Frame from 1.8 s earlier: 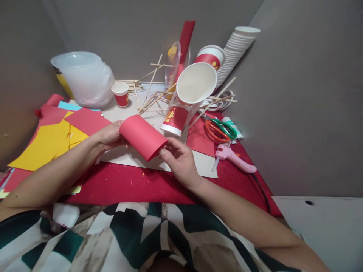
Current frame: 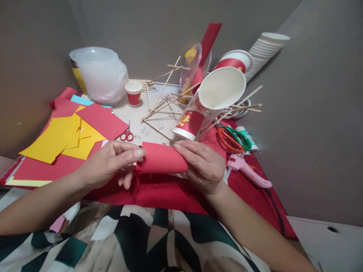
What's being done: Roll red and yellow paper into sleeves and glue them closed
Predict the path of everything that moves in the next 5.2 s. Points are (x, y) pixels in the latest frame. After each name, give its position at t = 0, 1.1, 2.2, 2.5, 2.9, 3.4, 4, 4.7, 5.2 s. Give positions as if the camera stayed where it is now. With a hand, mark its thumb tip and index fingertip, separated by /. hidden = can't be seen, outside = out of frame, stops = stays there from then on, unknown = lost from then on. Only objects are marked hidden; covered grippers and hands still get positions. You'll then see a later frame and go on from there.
red paper sleeve: (162, 159) (156, 146) (158, 151) (158, 151) (159, 151) (160, 150) (160, 152) stops
left hand: (148, 154)/(138, 169) (147, 157)/(142, 172) (150, 153)/(145, 163) (150, 153)/(145, 162) (151, 153)/(145, 161) (150, 158)/(153, 157) (150, 157)/(146, 162) (153, 155)/(158, 157) (153, 154)/(156, 159)
right hand: (179, 160)/(172, 147) (173, 150)/(172, 146) (168, 156)/(167, 153) (167, 156)/(166, 153) (166, 156)/(165, 151) (167, 154)/(166, 151) (167, 156)/(167, 153) (165, 157)/(164, 153) (164, 158)/(163, 152)

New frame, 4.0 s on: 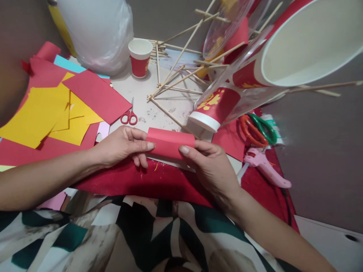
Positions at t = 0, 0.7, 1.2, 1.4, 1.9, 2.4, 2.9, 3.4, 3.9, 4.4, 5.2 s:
red paper sleeve: (171, 143) (169, 141) (168, 142) (167, 143) (166, 139) (170, 133) (165, 123) (169, 132) (167, 146) (169, 145) (175, 127)
left hand: (158, 148)/(152, 154) (163, 148)/(167, 148) (162, 145)/(165, 151) (162, 143)/(160, 154) (162, 142)/(161, 150) (165, 145)/(167, 147) (153, 130)/(159, 132) (153, 148)/(152, 155) (152, 163)/(157, 164) (146, 159)/(151, 166) (163, 122)/(166, 131)
right hand: (180, 148)/(179, 144) (178, 149)/(176, 144) (176, 150)/(175, 143) (176, 150)/(175, 145) (179, 149)/(177, 148) (180, 151)/(176, 145) (195, 149)/(194, 137) (207, 146)/(205, 120) (204, 130)/(177, 127) (191, 131)/(171, 132) (211, 134)/(201, 133)

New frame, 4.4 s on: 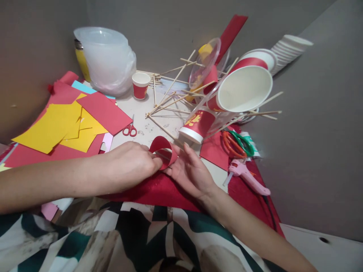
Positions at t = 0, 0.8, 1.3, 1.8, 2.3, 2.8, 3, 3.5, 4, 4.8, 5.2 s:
red paper sleeve: (164, 153) (169, 137) (159, 136) (163, 143) stops
left hand: (145, 163)/(149, 170) (160, 134)/(162, 140) (154, 135)/(148, 140) (157, 142)/(155, 146) (158, 145)/(156, 150) (159, 145)/(155, 150) (158, 145)/(154, 150) (159, 145)/(153, 150) (160, 146)/(152, 150) (160, 145)/(158, 149) (161, 149)/(157, 152)
right hand: (182, 142)/(166, 143) (196, 144)/(189, 143) (181, 154)/(181, 147) (172, 158)/(174, 158) (177, 152)/(176, 159) (177, 157)/(176, 159) (177, 157)/(177, 161) (178, 159)/(178, 159) (177, 162)/(177, 160) (178, 153)/(179, 157) (178, 153)/(179, 155)

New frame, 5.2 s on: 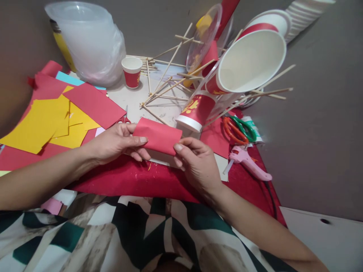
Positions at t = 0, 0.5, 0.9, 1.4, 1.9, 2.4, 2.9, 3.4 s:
red paper sleeve: (158, 137) (159, 135) (161, 139) (153, 150) (150, 161) (150, 162) (152, 158) (153, 158)
left hand: (154, 142)/(151, 145) (158, 148)/(154, 142) (140, 129)/(145, 120) (143, 148)/(156, 124) (143, 154)/(154, 147) (143, 147)/(149, 153) (143, 146)/(152, 140) (143, 147)/(152, 143)
right hand: (173, 144)/(175, 147) (176, 143)/(178, 144) (179, 142)/(185, 145) (173, 149)/(179, 150) (167, 153)/(173, 154) stops

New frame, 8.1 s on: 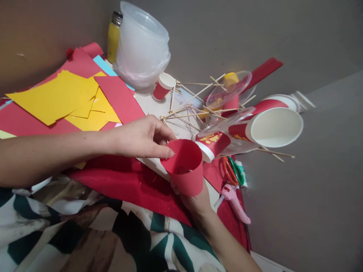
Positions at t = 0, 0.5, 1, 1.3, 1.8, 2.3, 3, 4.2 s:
red paper sleeve: (184, 166) (183, 165) (183, 163) (181, 156) (182, 154) (183, 154) (182, 152) (255, 193)
left hand: (171, 157)/(178, 158) (171, 151)/(174, 159) (169, 147)/(172, 154) (164, 145)/(163, 150) (167, 149)/(163, 149) (167, 145)/(165, 151) (165, 144)/(165, 149) (281, 183)/(260, 197)

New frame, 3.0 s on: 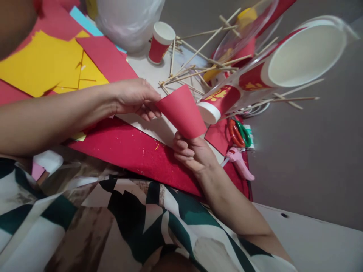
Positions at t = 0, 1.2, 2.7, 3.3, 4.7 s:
red paper sleeve: (182, 111) (264, 128) (185, 119) (177, 119) (182, 119)
left hand: (163, 106)/(163, 112) (303, 94)/(270, 121) (180, 103)/(172, 102) (177, 103)/(170, 102) (179, 104)/(154, 103)
right hand: (179, 135)/(179, 138) (246, 127)/(204, 131) (199, 128)/(187, 133) (199, 130)/(187, 136) (198, 126)/(191, 115)

